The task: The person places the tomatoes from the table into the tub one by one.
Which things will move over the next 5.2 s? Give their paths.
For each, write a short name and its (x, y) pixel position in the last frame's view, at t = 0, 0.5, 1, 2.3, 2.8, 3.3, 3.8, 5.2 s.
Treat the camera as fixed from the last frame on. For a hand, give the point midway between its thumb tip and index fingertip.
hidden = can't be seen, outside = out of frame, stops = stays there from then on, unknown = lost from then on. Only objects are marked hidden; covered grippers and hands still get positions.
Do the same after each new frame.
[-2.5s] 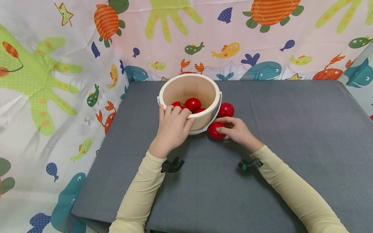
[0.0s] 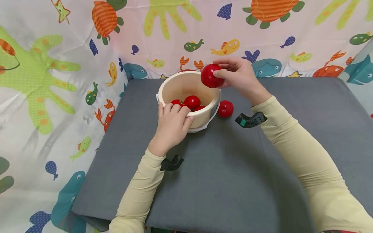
red tomato: (212, 76) (193, 85) (192, 91) (201, 99) stops
right hand: (214, 68) (195, 78) (192, 84) (230, 67) (247, 80) (242, 94) (233, 104) (227, 99)

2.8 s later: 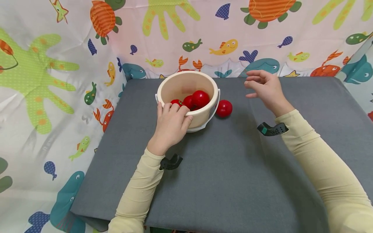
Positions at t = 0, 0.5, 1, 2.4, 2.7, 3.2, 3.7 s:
red tomato: (224, 108) (224, 108) (224, 108) (226, 104) (231, 89) (219, 71) (197, 80)
right hand: (245, 79) (241, 94) (231, 104) (225, 98) (231, 83) (219, 64) (197, 74)

